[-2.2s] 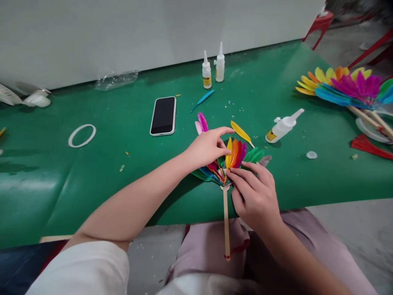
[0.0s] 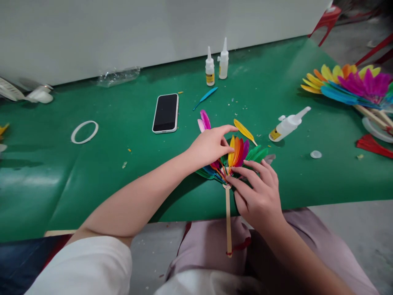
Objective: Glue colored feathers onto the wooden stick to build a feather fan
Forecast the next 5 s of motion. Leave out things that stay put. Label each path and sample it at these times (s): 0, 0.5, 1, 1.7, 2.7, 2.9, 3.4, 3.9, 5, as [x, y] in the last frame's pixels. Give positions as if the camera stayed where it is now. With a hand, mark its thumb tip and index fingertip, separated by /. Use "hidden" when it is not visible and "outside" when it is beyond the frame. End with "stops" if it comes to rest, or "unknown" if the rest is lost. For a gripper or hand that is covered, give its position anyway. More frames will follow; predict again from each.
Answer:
left hand: [234, 150]/[240, 130] [228, 137]/[227, 123] [220, 151]/[226, 132] [226, 145]/[227, 133] [230, 146]/[234, 128] [228, 146]/[235, 127] [229, 145]/[234, 129] [230, 145]/[235, 126] [201, 119]/[208, 115]
right hand: [237, 184]/[226, 178] [239, 185]/[227, 176] [235, 187]/[223, 177] [244, 185]/[230, 171] [235, 185]/[226, 176] [235, 185]/[226, 176] [241, 184]/[231, 171] [240, 138]/[240, 139] [257, 140]/[251, 151]

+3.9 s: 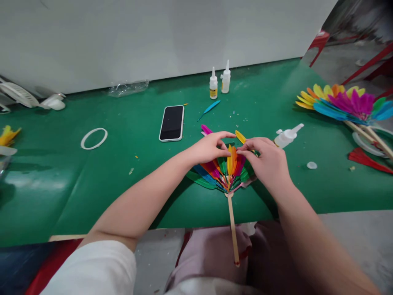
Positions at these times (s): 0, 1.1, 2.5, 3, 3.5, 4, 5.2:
pale pink feather: [203, 134] [210, 138] [214, 131] [225, 156] [225, 159] [218, 157] [224, 162]
magenta feather: [207, 130] [213, 134] [213, 123] stops
left hand: [232, 155]/[236, 136] [205, 130]/[211, 125] [206, 133]/[208, 134] [220, 152]/[227, 152] [223, 150]/[239, 138] [221, 148]/[233, 132] [226, 152]/[237, 138]
right hand: [241, 148]/[241, 149] [257, 150]/[252, 160] [258, 149]/[257, 143] [233, 165]/[231, 161] [230, 166]/[232, 161] [238, 163]/[236, 157] [233, 176]/[228, 175]

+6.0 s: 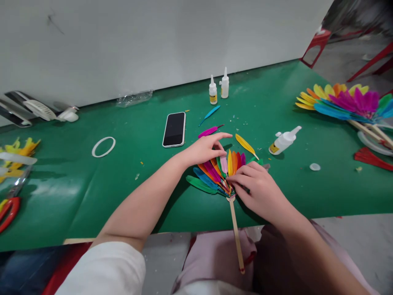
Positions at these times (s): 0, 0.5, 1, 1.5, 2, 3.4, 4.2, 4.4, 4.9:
pale pink feather: [223, 163] [224, 164] [224, 164] [224, 149] [223, 165] [239, 212] [250, 229] stops
large white glue bottle: [283, 142] [283, 142] [283, 142] [283, 142] [283, 142] [318, 156] [302, 168] [292, 169] [294, 169]
partly built feather fan on a wooden stick: [228, 186] [229, 187] [229, 186] [233, 177] stops
left hand: [226, 153]/[233, 136] [226, 154]/[234, 139] [229, 152]/[234, 139] [219, 139]/[224, 122] [230, 169]/[229, 169] [236, 190]/[240, 196] [247, 218]/[255, 211] [247, 215]/[255, 211] [246, 214]/[253, 210]
right hand: [234, 182]/[227, 181] [233, 180]/[227, 178] [238, 176]/[232, 171] [243, 168]/[239, 161] [232, 173]/[227, 174] [330, 150]/[305, 140] [294, 166]/[289, 155] [288, 168]/[285, 157] [287, 168]/[283, 154]

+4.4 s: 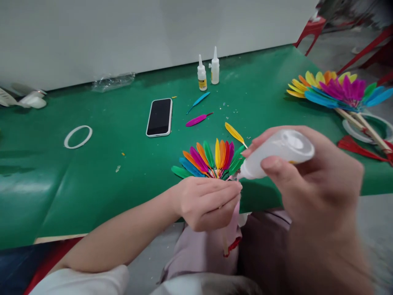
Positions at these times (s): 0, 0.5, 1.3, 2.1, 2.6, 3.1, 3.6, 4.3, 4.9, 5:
pale pink feather: [233, 220] [233, 218] [227, 209] [226, 209] [225, 209] [226, 211] [222, 214] [219, 217] stops
large white glue bottle: [278, 153] [279, 153] [283, 139] [278, 143] [285, 130] [270, 141] [307, 141] [291, 142] [284, 143] [312, 137]
left hand: [232, 205]/[239, 201] [230, 204]/[237, 199] [228, 195]/[233, 191] [222, 194]/[235, 187] [226, 193]/[234, 188] [228, 195]/[233, 191] [232, 197]/[233, 194] [229, 198]/[233, 195] [229, 202]/[232, 195] [230, 204]/[232, 195]
right hand: [272, 151]/[271, 141] [272, 151]/[269, 138] [267, 149]/[275, 129] [268, 148]/[277, 119] [305, 128]/[287, 104] [270, 141]/[269, 114] [278, 156]/[322, 107] [271, 158]/[311, 111] [269, 158]/[307, 110] [278, 157]/[319, 112]

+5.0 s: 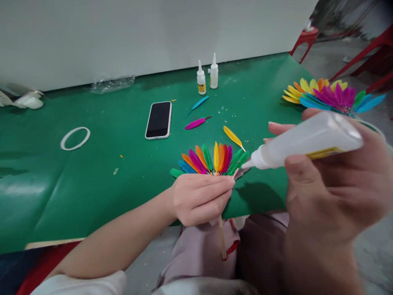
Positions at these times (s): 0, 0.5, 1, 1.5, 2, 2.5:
pale pink feather: [216, 220] [216, 221] [233, 179] stops
large white glue bottle: [305, 143] [289, 142] [287, 146] [290, 146] stops
right hand: [274, 161]/[310, 120] [279, 154]/[308, 116] [276, 161]/[309, 120] [276, 164]/[312, 121] [272, 167]/[312, 123] [271, 166]/[305, 120]

